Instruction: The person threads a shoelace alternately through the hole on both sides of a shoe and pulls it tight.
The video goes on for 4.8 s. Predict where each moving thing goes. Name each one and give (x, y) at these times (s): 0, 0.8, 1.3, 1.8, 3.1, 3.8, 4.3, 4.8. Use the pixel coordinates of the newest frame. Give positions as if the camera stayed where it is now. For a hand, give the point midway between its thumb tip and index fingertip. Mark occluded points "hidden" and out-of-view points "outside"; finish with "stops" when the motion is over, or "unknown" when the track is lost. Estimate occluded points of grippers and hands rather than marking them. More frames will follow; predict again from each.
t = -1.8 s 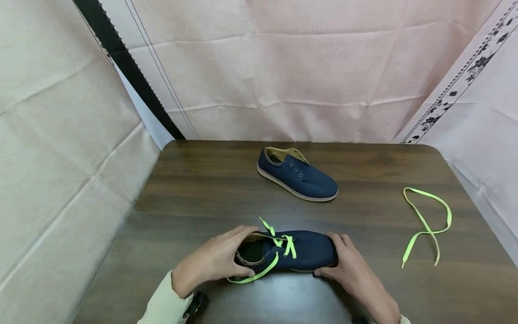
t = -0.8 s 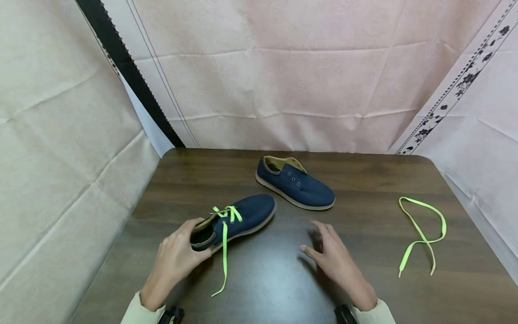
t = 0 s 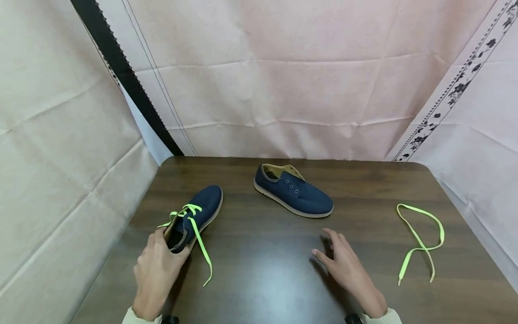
navy canvas shoe with green lace: (193, 219) (187, 227) stops
navy canvas shoe: (294, 192) (294, 192) (294, 193) (294, 193) (284, 240) (288, 265) stops
left hand: (175, 238) (236, 204) (255, 178) (259, 167) (240, 232) (244, 257) (248, 259) (273, 261)
right hand: (316, 240) (329, 214) (327, 208) (322, 208) (322, 244) (326, 265) (337, 262) (395, 269)

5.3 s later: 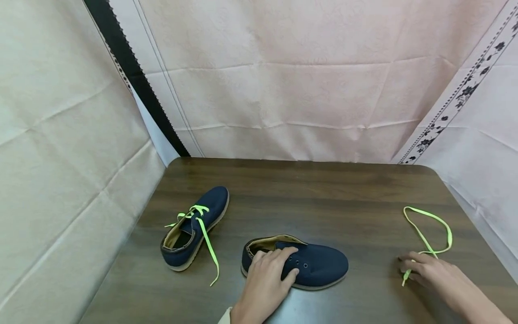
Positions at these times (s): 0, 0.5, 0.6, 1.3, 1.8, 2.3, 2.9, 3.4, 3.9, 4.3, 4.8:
neon green shoelace: (431, 248) (429, 250) (425, 252) (378, 281) (358, 292) (352, 294) (351, 292) (351, 284) (319, 295) stops
left hand: (296, 260) (296, 260) (296, 261) (302, 265) (301, 262) (297, 255) (303, 265) (304, 251) (304, 234) (299, 240) (299, 235)
right hand: (401, 276) (388, 273) (386, 273) (326, 279) (305, 283) (303, 280) (302, 277) (304, 258) (302, 253) (302, 249) (305, 250)

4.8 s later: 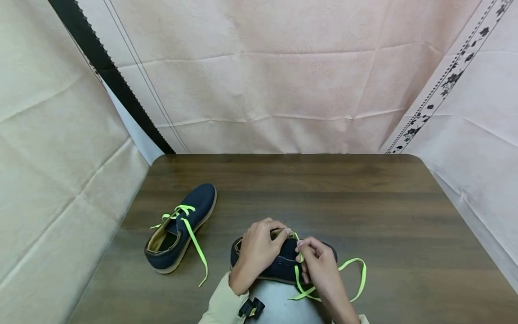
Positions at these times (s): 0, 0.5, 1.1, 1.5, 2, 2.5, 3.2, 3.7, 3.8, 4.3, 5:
neon green shoelace: (306, 291) (306, 291) (305, 292) (304, 292) (304, 286) (302, 283) (298, 276) (296, 268) (296, 268) (295, 268) (299, 265)
left hand: (288, 231) (288, 230) (283, 231) (285, 229) (285, 213) (286, 201) (294, 203) (288, 234) (287, 235) (292, 234) (292, 226)
right hand: (294, 246) (291, 247) (287, 243) (285, 244) (285, 250) (285, 250) (289, 229) (290, 217) (291, 214) (292, 214) (301, 258)

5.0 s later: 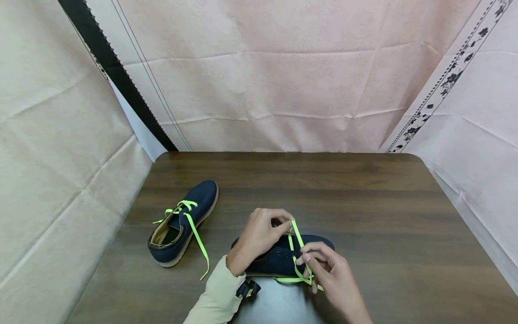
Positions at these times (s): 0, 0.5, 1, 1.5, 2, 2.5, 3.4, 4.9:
left hand: (292, 222) (292, 217) (285, 226) (283, 251) (283, 249) (283, 249) (284, 249) (277, 245)
right hand: (300, 253) (295, 259) (301, 252) (298, 253) (297, 259) (292, 261) stops

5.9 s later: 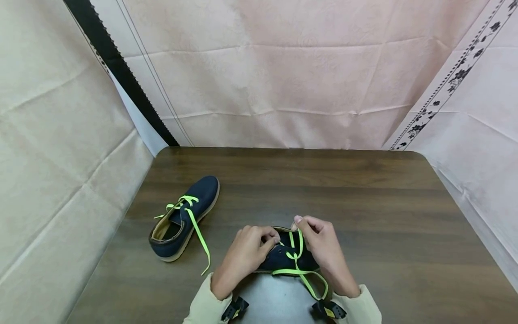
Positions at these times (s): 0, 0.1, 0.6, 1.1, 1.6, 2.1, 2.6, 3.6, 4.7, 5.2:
left hand: (277, 240) (277, 238) (268, 224) (265, 214) (262, 210) (262, 209) (279, 211) (274, 227) (285, 240) (284, 242)
right hand: (292, 225) (293, 229) (293, 250) (289, 254) (291, 248) (292, 244) (283, 223) (296, 239) (291, 232) (287, 230)

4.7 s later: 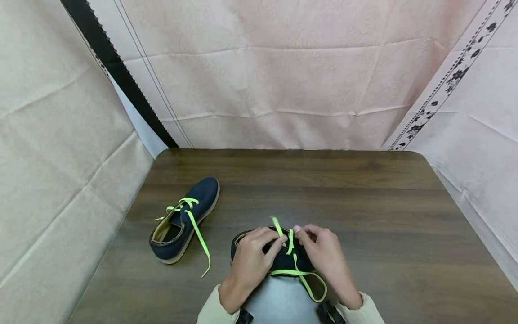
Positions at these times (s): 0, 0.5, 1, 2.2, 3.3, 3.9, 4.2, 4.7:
neon green shoelace: (295, 257) (295, 257) (294, 256) (291, 250) (293, 254) (293, 257) (293, 257) (290, 232)
left hand: (285, 241) (284, 243) (283, 241) (264, 224) (284, 255) (304, 304) (310, 300) (296, 240)
right hand: (291, 233) (287, 231) (289, 232) (290, 249) (302, 276) (315, 271) (324, 266) (302, 252)

